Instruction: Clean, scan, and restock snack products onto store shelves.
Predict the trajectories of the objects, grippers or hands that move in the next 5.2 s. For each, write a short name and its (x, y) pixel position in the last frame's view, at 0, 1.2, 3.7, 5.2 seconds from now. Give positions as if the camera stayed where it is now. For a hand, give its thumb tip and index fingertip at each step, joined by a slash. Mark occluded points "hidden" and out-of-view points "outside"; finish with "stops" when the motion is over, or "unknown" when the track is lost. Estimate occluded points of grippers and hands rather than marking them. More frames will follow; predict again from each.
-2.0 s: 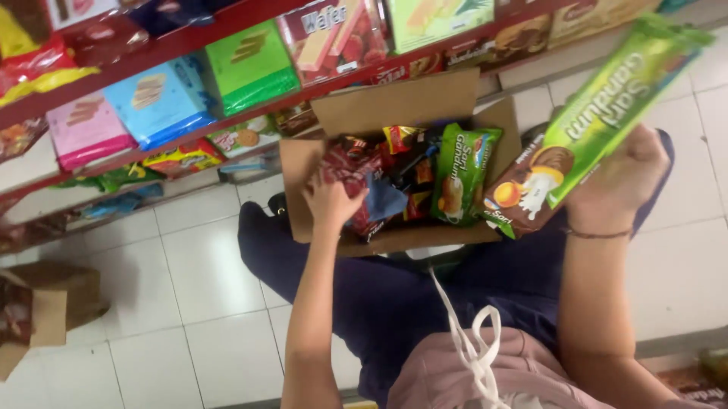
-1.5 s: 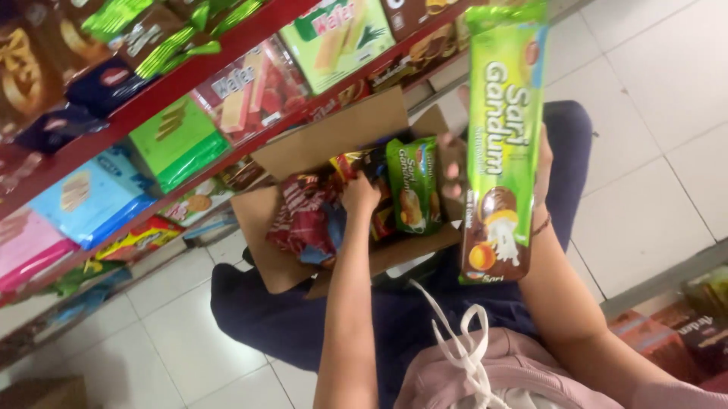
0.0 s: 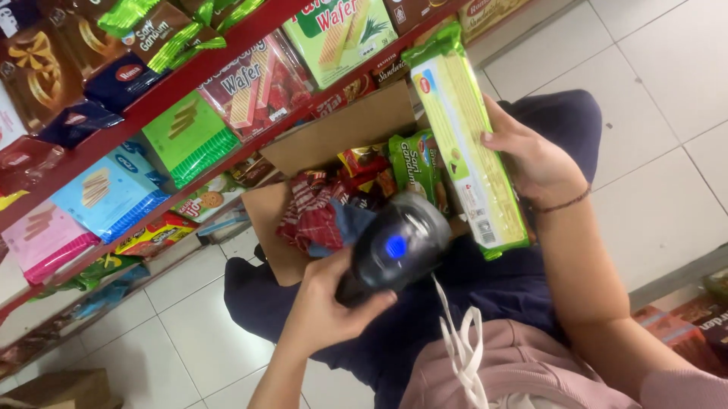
long green and brown Sari Gandum pack: (466, 142) (459, 136) outside hidden
black barcode scanner: (392, 250) (369, 172) (351, 204) (351, 204)
left hand: (388, 289)/(372, 249) (370, 197)/(361, 169) outside (277, 174)/(254, 142)
right hand: (482, 139)/(456, 93) (451, 128)/(443, 80) outside unknown

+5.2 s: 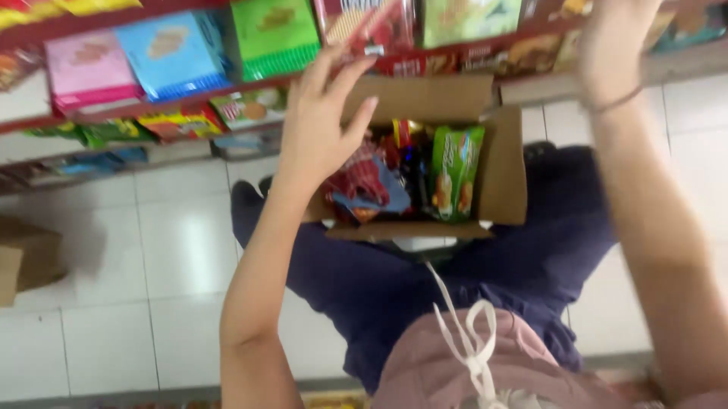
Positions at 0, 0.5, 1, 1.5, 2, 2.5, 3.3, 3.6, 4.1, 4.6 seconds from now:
red striped cloth: (362, 176) (341, 159) (280, 158) (390, 108) (393, 133) stops
blue cloth: (384, 195) (384, 195) (350, 176) (472, 129) (321, 168) (266, 203) (446, 157) (463, 226) hidden hidden
blue and brown Arden cookie pack: hidden (348, 180) (348, 180) (348, 180) (348, 180) (341, 166) (483, 113) (517, 117) (495, 207) (523, 181)
left hand: (374, 104)/(372, 62) (347, 176)/(342, 155) (280, 178)/(261, 158) (401, 151)/(403, 144) (332, 177)/(336, 170) (287, 214)/(281, 200) (462, 239)/(471, 197) (439, 270)/(447, 246) (435, 215)/(445, 143) (390, 205)/(400, 174)

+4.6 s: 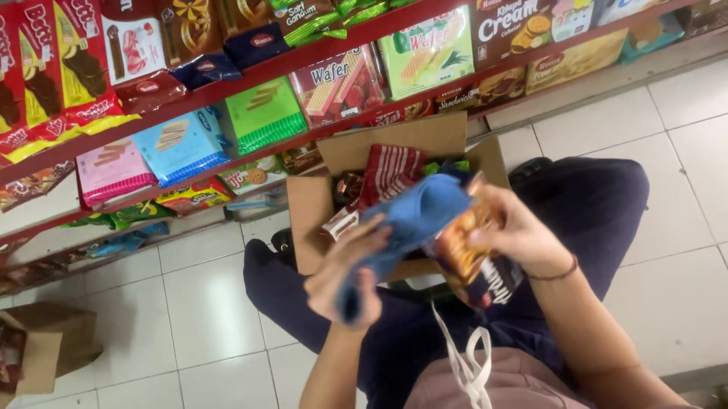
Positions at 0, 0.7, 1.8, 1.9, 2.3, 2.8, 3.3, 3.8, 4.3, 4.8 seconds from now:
blue cloth: hidden (458, 258) (436, 264) (401, 288) (456, 292) (443, 208) (469, 277) (335, 218) stops
blue and brown Arden cookie pack: (475, 250) (488, 184) (504, 196) (509, 197) (478, 191) (470, 241) (499, 187) (529, 182) (519, 176) (507, 182)
left hand: (382, 265)/(389, 233) (486, 276)/(464, 220) (455, 268)/(451, 221) (438, 273)/(420, 229) (464, 295)/(460, 257) (492, 210)/(481, 153) (485, 314)/(484, 261) (357, 235)/(341, 203) (395, 167)/(373, 156) (385, 168)/(365, 159)
right hand: (470, 244)/(447, 205) (502, 190)/(473, 158) (548, 160)/(506, 141) (580, 155)/(522, 127) (543, 155)/(469, 137) (490, 196)/(466, 153) (558, 160)/(515, 130) (590, 150)/(545, 126) (573, 150)/(530, 138) (549, 167)/(513, 168)

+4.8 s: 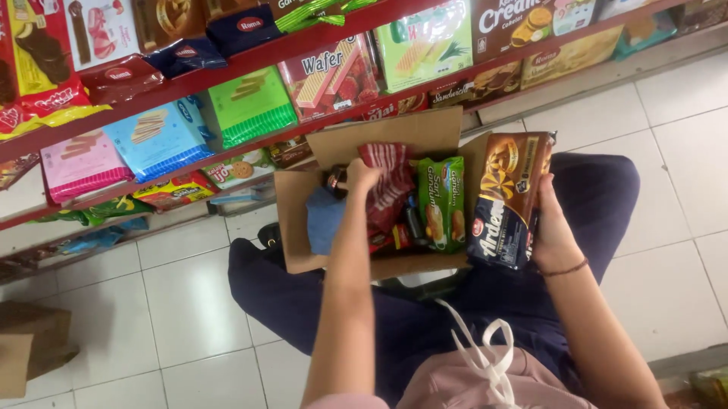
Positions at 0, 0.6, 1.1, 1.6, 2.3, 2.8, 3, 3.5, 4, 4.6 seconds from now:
red striped cloth: (388, 182) hidden hidden (513, 277) (451, 223) (426, 249) (462, 266) (374, 150) (495, 212) (335, 201)
blue and brown Arden cookie pack: (510, 200) (465, 217) (473, 202) (495, 154) (486, 239) (480, 169) (465, 156) (458, 217) (522, 130) (524, 170)
left hand: (379, 168)/(358, 158) (419, 208)/(372, 180) (420, 256)/(397, 208) (487, 293)/(497, 230) (441, 233)/(412, 177) (457, 285)/(431, 267) (471, 269)/(427, 213) (407, 170)/(391, 142) (488, 250)/(461, 191) (350, 220)/(331, 189)
right hand: (549, 175)/(511, 174) (502, 189)/(462, 183) (502, 189)/(464, 177) (462, 225)/(469, 183) (498, 205)/(483, 183) (524, 159)/(513, 112) (477, 190)/(461, 130) (489, 215)/(448, 200) (531, 163)/(510, 142) (545, 156)/(519, 146)

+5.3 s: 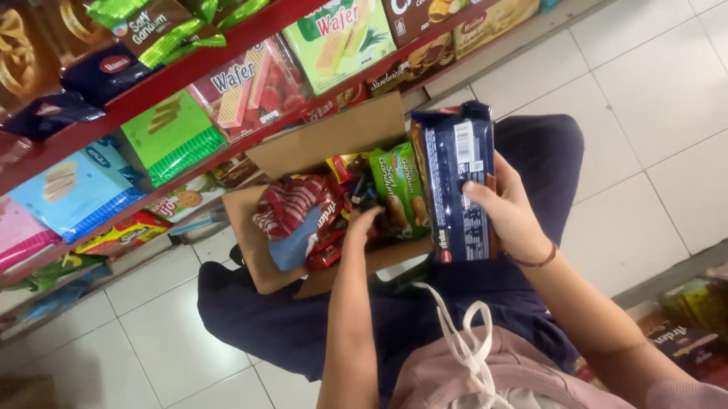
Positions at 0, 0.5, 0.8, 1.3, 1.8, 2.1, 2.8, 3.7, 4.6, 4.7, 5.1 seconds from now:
black barcode scanner: (366, 199) (324, 218) (346, 270) (349, 281) (342, 256) (361, 216) hidden (351, 227) stops
blue and brown Arden cookie pack: (457, 184) (435, 195) (425, 201) (424, 203) (426, 209) (422, 195) (389, 169) (38, 164) outside outside outside
left hand: (380, 207)/(373, 203) (343, 242)/(332, 230) (350, 299)/(333, 262) (349, 309)/(328, 265) (344, 288)/(318, 251) (366, 247)/(348, 215) (351, 219)/(350, 183) (82, 241)/(37, 214) (54, 13)/outside (56, 11)/outside (65, 40)/outside
right hand: (465, 184)/(461, 149) (436, 206)/(429, 162) (424, 209)/(413, 168) (423, 209)/(412, 170) (433, 215)/(420, 169) (436, 195)/(423, 166) (383, 152)/(336, 153) (112, 84)/outside (138, 15)/outside (138, 17)/outside (141, 30)/outside

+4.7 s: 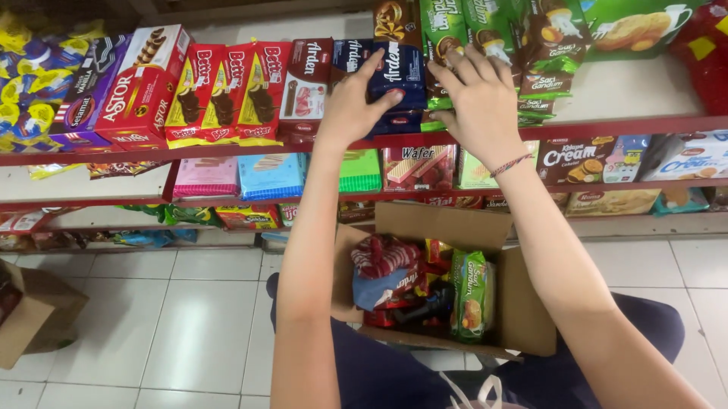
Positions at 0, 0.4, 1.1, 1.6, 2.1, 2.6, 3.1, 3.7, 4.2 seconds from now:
red striped cloth: (383, 256) (383, 256) (383, 256) (392, 251) (405, 242) stops
blue cloth: (379, 290) (379, 290) (379, 290) (395, 278) (388, 256) (369, 261) (377, 276) (411, 269) (421, 259)
red and white Arden cookie pack: (403, 283) (403, 283) (403, 283) (403, 283) (403, 283) (403, 283) (425, 277) (463, 287) (458, 281)
wide green Sari Gandum pack: (471, 294) (471, 294) (471, 294) (490, 290) (498, 290) (519, 298) stops
left hand: (400, 97)/(380, 48) (392, 109)/(384, 59) (430, 275)/(429, 265) (402, 290)/(402, 250) (373, 259)/(374, 244) (353, 264)/(352, 260) (364, 290)/(361, 280) (407, 291)/(399, 274) (422, 317)/(417, 281)
right hand: (438, 116)/(433, 65) (435, 122)/(432, 71) (471, 250)/(488, 218) (470, 303)/(510, 270) (466, 298)/(506, 273) (437, 295)/(432, 263) (422, 288)/(414, 267) (467, 285)/(472, 267) (489, 303)/(482, 250)

